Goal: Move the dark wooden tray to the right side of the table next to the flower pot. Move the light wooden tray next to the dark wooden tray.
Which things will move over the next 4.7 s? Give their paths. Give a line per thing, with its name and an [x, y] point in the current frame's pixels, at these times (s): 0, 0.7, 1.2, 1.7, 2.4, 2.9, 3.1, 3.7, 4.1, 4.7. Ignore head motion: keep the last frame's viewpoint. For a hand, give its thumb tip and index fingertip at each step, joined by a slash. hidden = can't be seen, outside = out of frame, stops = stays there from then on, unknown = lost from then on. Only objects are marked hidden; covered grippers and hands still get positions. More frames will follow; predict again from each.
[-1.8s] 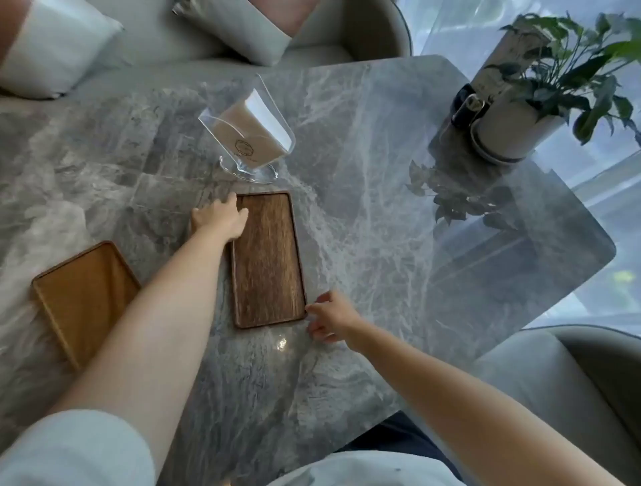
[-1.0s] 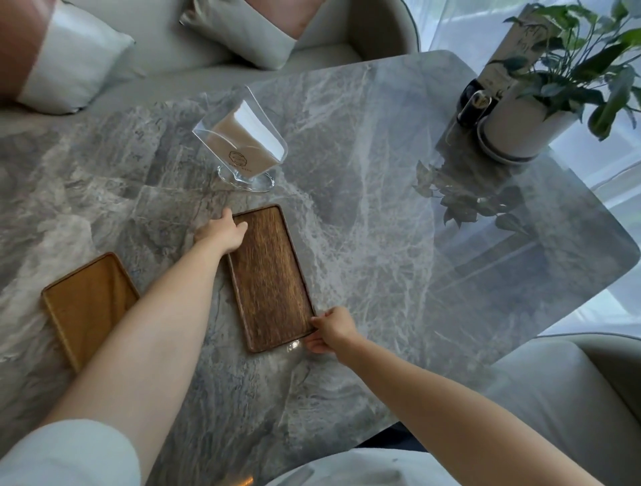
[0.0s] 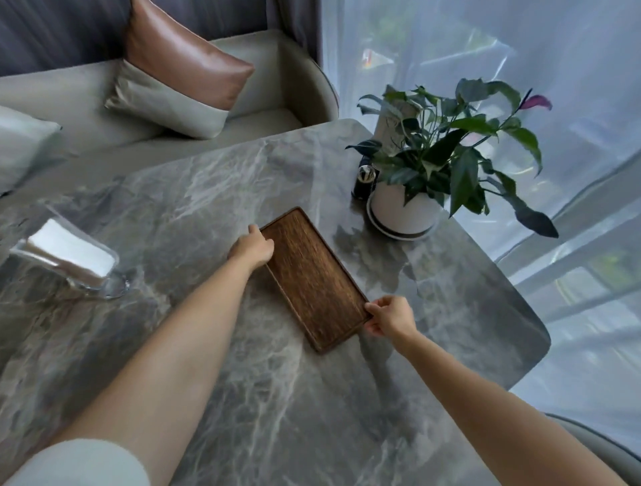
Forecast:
dark wooden tray: [314, 280] [354, 246] [353, 241] [343, 232] stops
left hand: [265, 239]/[248, 230] [303, 215]/[292, 210] [308, 213]/[302, 201] [286, 215]/[276, 188] outside outside outside outside outside outside
right hand: [367, 304]/[369, 312] [407, 267]/[406, 270] [406, 265]/[402, 264] [387, 235]/[401, 224] [85, 258]/[114, 195] outside outside outside outside outside

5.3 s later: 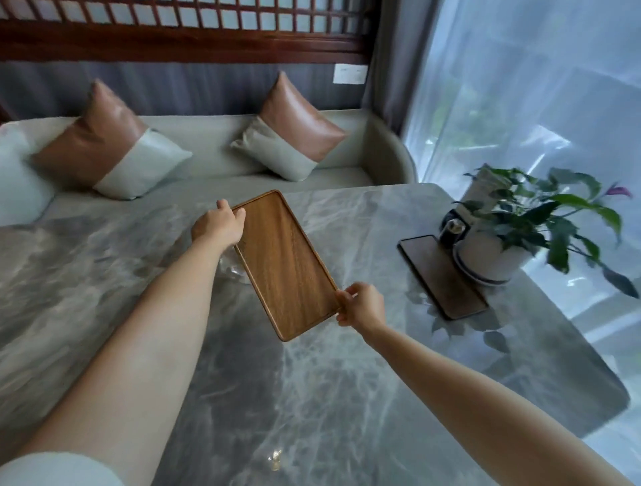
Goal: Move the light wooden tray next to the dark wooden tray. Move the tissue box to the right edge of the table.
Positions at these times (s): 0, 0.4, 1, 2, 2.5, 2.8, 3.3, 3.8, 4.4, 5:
light wooden tray: [283, 265] [372, 269] [398, 289] [396, 284] [395, 278] stops
clear acrylic tissue holder: [232, 265] [232, 265] [232, 265] [232, 265] [232, 265] [232, 265] [232, 265] [241, 246] [283, 248] [483, 301]
left hand: [236, 207]/[218, 211] [332, 220]/[311, 214] [365, 251]/[345, 244] [371, 253]/[352, 241] [347, 235]/[339, 209] [292, 236]/[277, 187] [219, 258]/[210, 202] [226, 255]/[228, 218] [267, 256]/[264, 216] [463, 308]/[459, 265]
right hand: [340, 294]/[342, 304] [415, 304]/[422, 307] [438, 319]/[441, 322] [436, 310]/[438, 326] [413, 259]/[424, 266] [332, 232]/[362, 215] [245, 256]/[268, 212] [247, 260]/[260, 218] [293, 263]/[306, 212] [497, 329]/[521, 272]

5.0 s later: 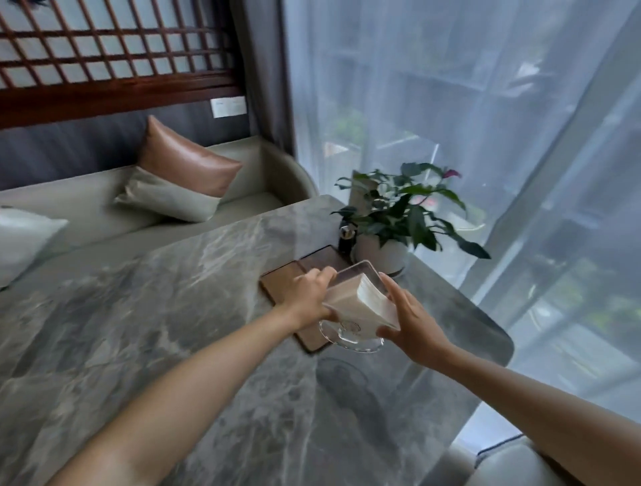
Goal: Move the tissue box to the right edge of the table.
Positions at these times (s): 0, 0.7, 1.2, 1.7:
clear acrylic tissue holder: [359, 306] [477, 300] [488, 297] [491, 295]
left hand: [343, 319]/[332, 277] [464, 302]/[462, 269] [473, 297]/[475, 268] [477, 290]/[471, 260]
right hand: [374, 330]/[379, 270] [496, 320]/[509, 276] [503, 316]/[520, 278] [503, 315]/[529, 279]

